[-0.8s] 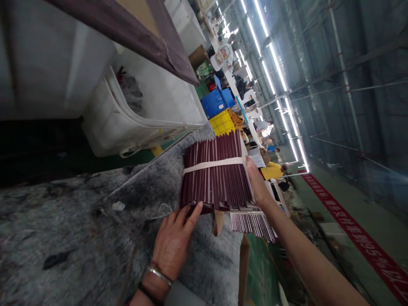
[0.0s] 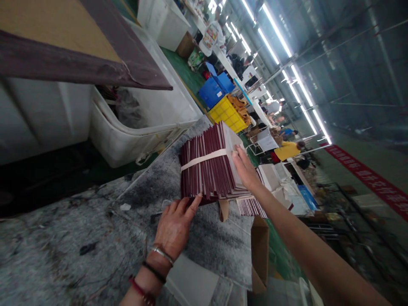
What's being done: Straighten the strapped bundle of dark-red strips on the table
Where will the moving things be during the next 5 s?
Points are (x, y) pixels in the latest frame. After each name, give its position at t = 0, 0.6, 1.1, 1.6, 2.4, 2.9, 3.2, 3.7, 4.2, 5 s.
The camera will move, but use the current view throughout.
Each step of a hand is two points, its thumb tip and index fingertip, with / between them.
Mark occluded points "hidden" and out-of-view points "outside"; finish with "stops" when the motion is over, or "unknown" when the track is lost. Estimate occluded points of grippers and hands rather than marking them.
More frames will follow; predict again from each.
left hand: (183, 214)/(199, 195) (189, 213)/(205, 196) (195, 213)/(211, 195) (195, 210)/(210, 192) (198, 208)/(213, 190) (202, 209)/(217, 193) (203, 209)/(218, 192) (205, 209)/(220, 191) (204, 209)/(221, 191) (205, 207)/(223, 190)

